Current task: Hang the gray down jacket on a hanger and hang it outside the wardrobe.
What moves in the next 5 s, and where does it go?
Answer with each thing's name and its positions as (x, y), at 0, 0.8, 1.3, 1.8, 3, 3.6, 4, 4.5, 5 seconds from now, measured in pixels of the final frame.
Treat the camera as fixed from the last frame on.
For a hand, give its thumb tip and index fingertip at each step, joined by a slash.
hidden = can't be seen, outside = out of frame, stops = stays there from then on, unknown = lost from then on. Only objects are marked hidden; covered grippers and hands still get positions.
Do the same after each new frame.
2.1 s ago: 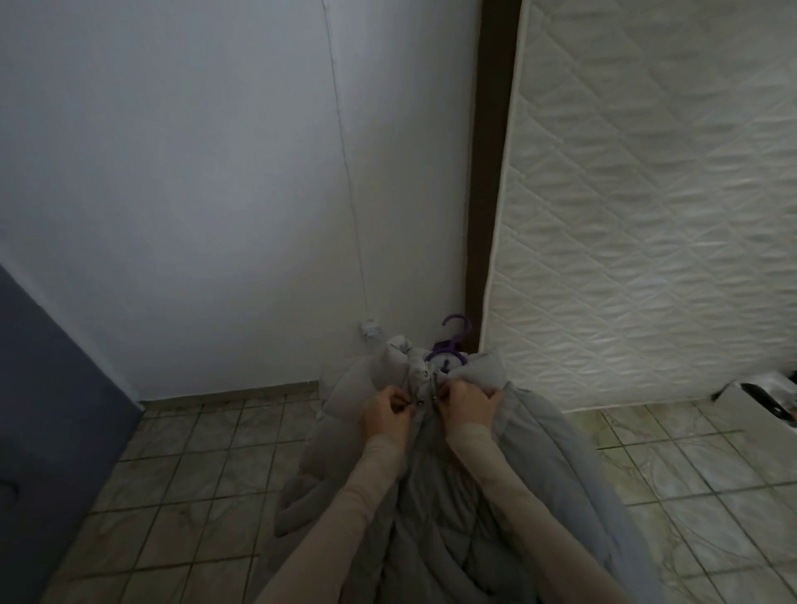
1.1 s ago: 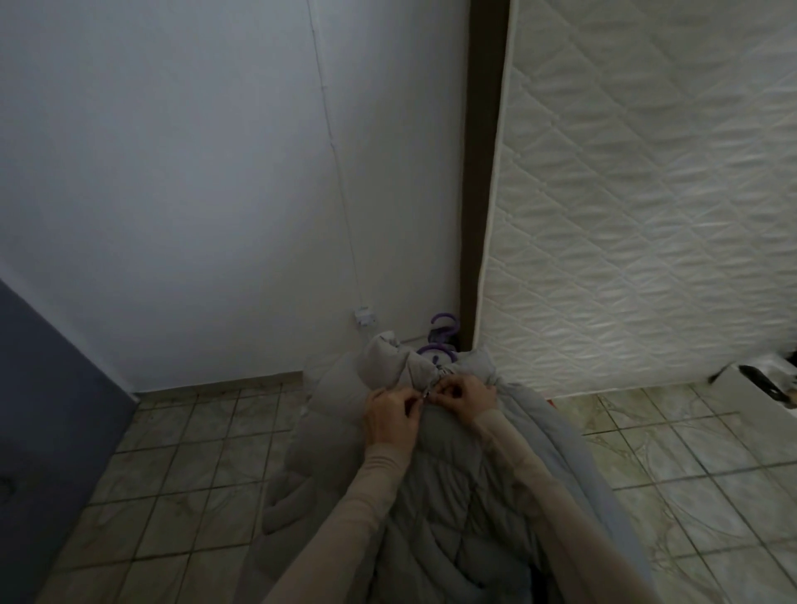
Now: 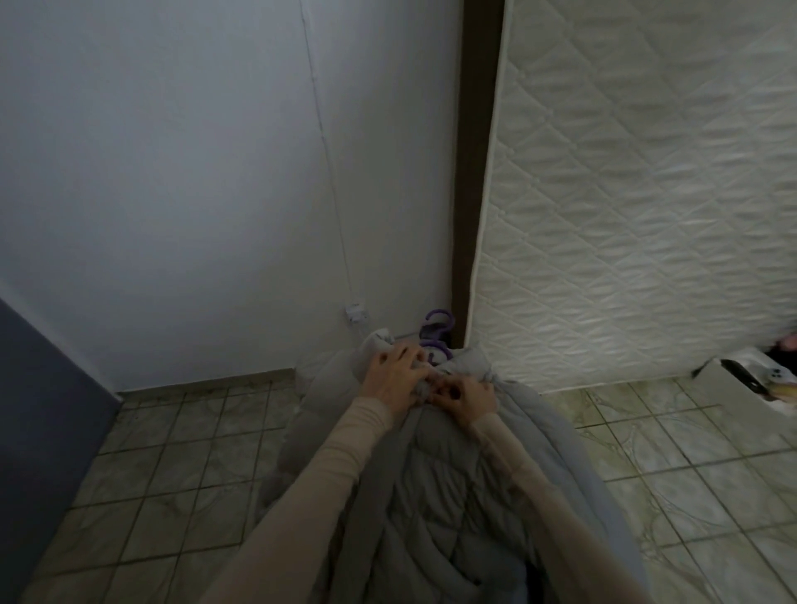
left hand: (422, 389)/(433, 362) (425, 392)/(424, 370) (424, 395)/(419, 354) (404, 379)/(403, 375) (412, 357)/(417, 341) (413, 364)/(420, 346) (408, 369)/(406, 356) (412, 378)/(408, 367) (415, 392)/(406, 392)
right hand: (429, 393)/(435, 388) (427, 389)/(430, 385) (426, 391)/(440, 374) (422, 367)/(434, 355) (418, 369)/(432, 353) (425, 373)/(434, 359) (409, 407)/(430, 393) (423, 393)/(429, 392) (426, 378)/(435, 386)

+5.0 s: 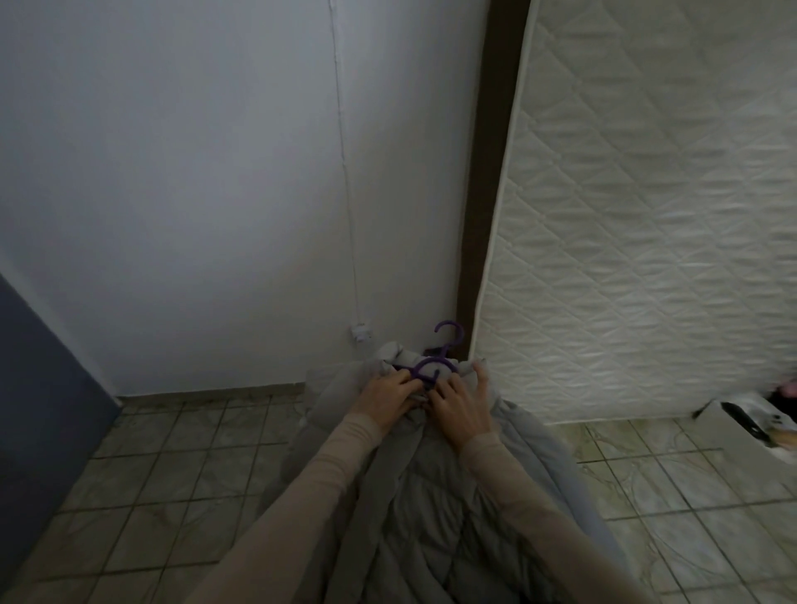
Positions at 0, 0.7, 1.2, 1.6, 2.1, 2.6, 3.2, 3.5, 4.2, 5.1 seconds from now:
left hand: (420, 408)/(411, 408) (426, 389)/(419, 381) (408, 404)/(410, 397) (419, 402)/(418, 397) (417, 395)/(419, 382) (416, 398)/(414, 389) (421, 400)/(416, 393) (419, 395)/(420, 384) (418, 394)/(415, 379) (374, 405)/(394, 384)
right hand: (431, 396)/(439, 404) (428, 400)/(436, 412) (428, 390)/(429, 383) (429, 388)/(428, 383) (431, 396)/(430, 383) (430, 394)/(432, 387) (427, 392)/(429, 397) (435, 414)/(438, 431) (429, 384)/(436, 379) (434, 365)/(446, 360)

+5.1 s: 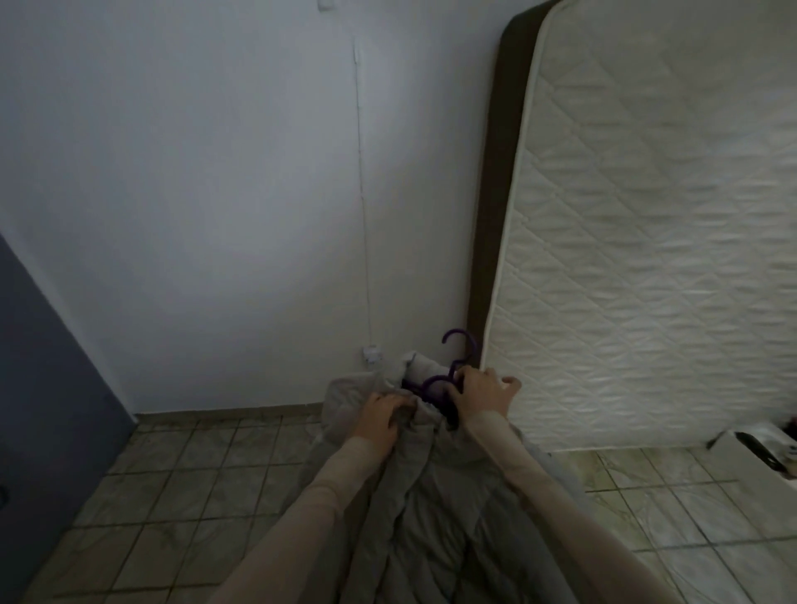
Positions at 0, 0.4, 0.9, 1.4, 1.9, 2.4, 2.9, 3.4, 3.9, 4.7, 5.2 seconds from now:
gray down jacket: (430, 513) (418, 499) (396, 423) (397, 335) (415, 355) (428, 370) (463, 374) (459, 375) (439, 391) (420, 400) (407, 396)
purple plastic hanger: (453, 371) (434, 358) (412, 198) (411, 48) (428, 118) (468, 150) (528, 150) (518, 157) (461, 170) (381, 190) (343, 183)
left hand: (392, 414)/(410, 395) (364, 371)/(371, 349) (331, 247)/(313, 208) (314, 89)/(299, 36) (296, 188)/(311, 211) (326, 202)/(327, 233) (399, 209)/(351, 204) (378, 205)/(327, 197) (402, 226)/(389, 154) (376, 217)/(359, 199) (324, 213)/(322, 180)
right hand: (447, 377)/(459, 373) (437, 387)/(444, 374) (429, 217)/(435, 210) (416, 54)/(428, 50) (445, 158)/(444, 121) (492, 188)/(494, 178) (544, 150)/(548, 144) (492, 147)/(524, 164) (438, 168)/(451, 184) (527, 276)/(549, 235) (535, 212)/(532, 219)

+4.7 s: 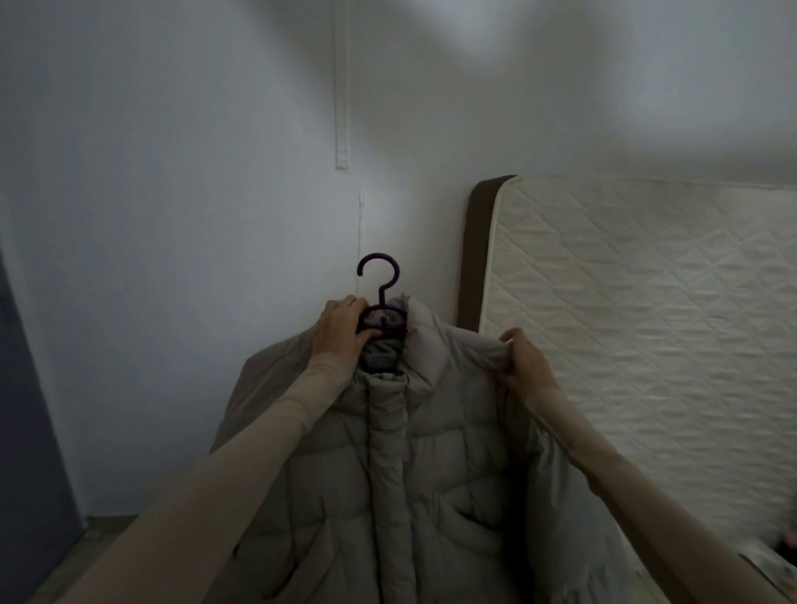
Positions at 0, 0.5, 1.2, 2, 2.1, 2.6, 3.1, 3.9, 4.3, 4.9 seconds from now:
gray down jacket: (405, 476) (393, 471) (395, 472) (410, 493) (412, 490) (428, 500) (419, 574) hidden hidden hidden
purple plastic hanger: (381, 306) (354, 300) (363, 297) (403, 322) (407, 320) (415, 320) (357, 329) hidden hidden hidden
left hand: (376, 325)/(365, 312) (338, 320)/(339, 297) (350, 321)/(349, 290) (396, 342)/(391, 313) (391, 339)/(386, 315) (395, 348)/(385, 334) (343, 387)/(314, 354) unknown
right hand: (489, 374)/(504, 343) (489, 327)/(489, 331) (496, 332)/(494, 336) (417, 340)/(424, 342) (421, 347)/(425, 335) (436, 338)/(435, 311) (391, 336)/(408, 305) unknown

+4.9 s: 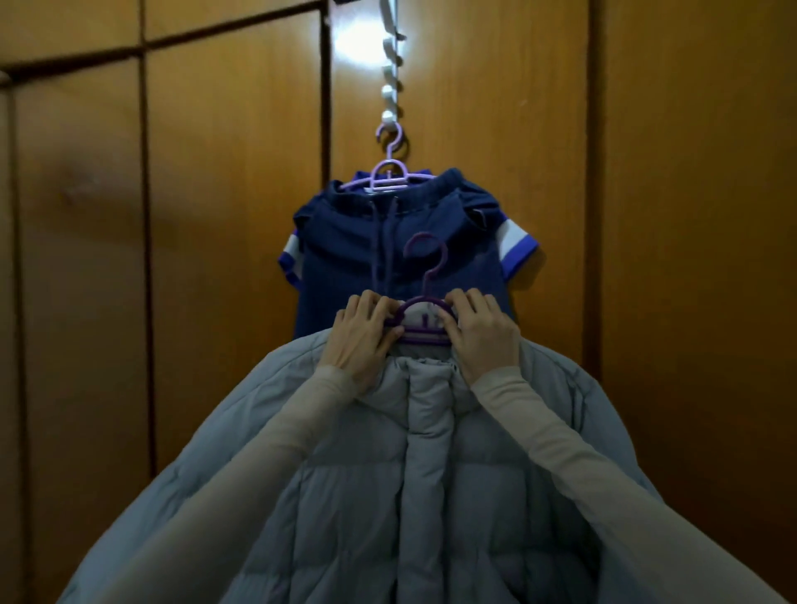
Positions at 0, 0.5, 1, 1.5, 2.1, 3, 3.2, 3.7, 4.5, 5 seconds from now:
gray down jacket: (426, 476) (379, 356) (382, 269) (394, 281) (385, 322) (376, 340) (381, 335) (375, 341) (379, 336) (369, 333)
purple plastic hanger: (423, 296) (374, 204) (384, 136) (387, 153) (384, 158) stops
left hand: (403, 323)/(394, 310) (358, 228)/(348, 218) (372, 153)/(366, 144) (376, 164)/(370, 158) (363, 278)/(352, 251) (415, 353)/(409, 316) (405, 338)/(412, 317) (382, 355)/(399, 331) (243, 359)/(215, 328) (204, 359)/(212, 368)
right hand: (443, 307)/(454, 307) (388, 210)/(398, 197) (395, 134)/(401, 121) (396, 152)/(401, 144) (408, 250)/(426, 228) (515, 339)/(538, 297) (482, 319)/(493, 302) (423, 395)/(436, 379) (367, 369)/(400, 337) (370, 366)/(396, 336)

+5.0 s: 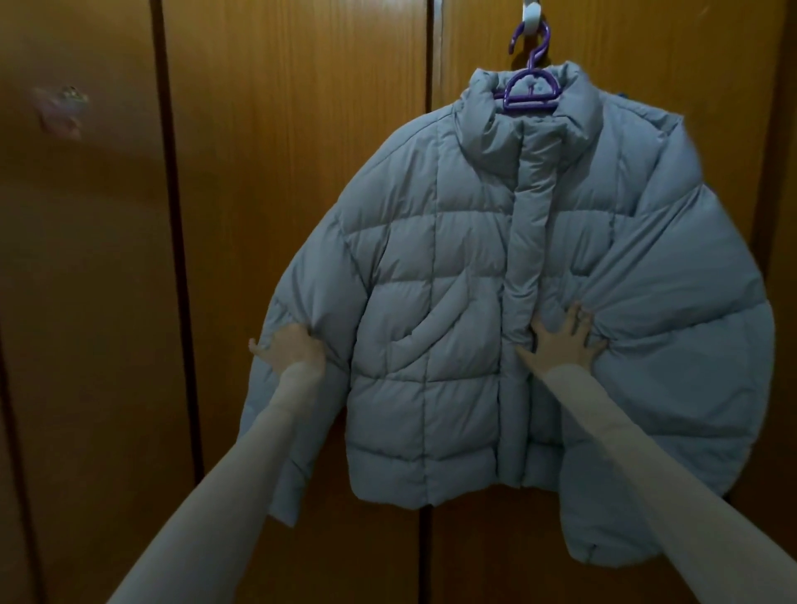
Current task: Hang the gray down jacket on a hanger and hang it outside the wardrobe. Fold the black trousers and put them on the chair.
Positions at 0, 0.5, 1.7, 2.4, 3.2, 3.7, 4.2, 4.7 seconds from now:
gray down jacket: (517, 299) (508, 306) (501, 294) (506, 291) (506, 291) (506, 291) (506, 291) hidden
left hand: (304, 334)/(313, 344) (428, 284)/(420, 285) (450, 360)/(453, 335) (465, 381)/(451, 336) (488, 412)/(480, 364) (547, 560)/(526, 497) outside outside
right hand: (510, 338)/(535, 301) (506, 348)/(517, 310) (560, 367)/(556, 361) (539, 368)/(549, 340) (566, 400)/(577, 360) (604, 558)/(596, 497) outside outside

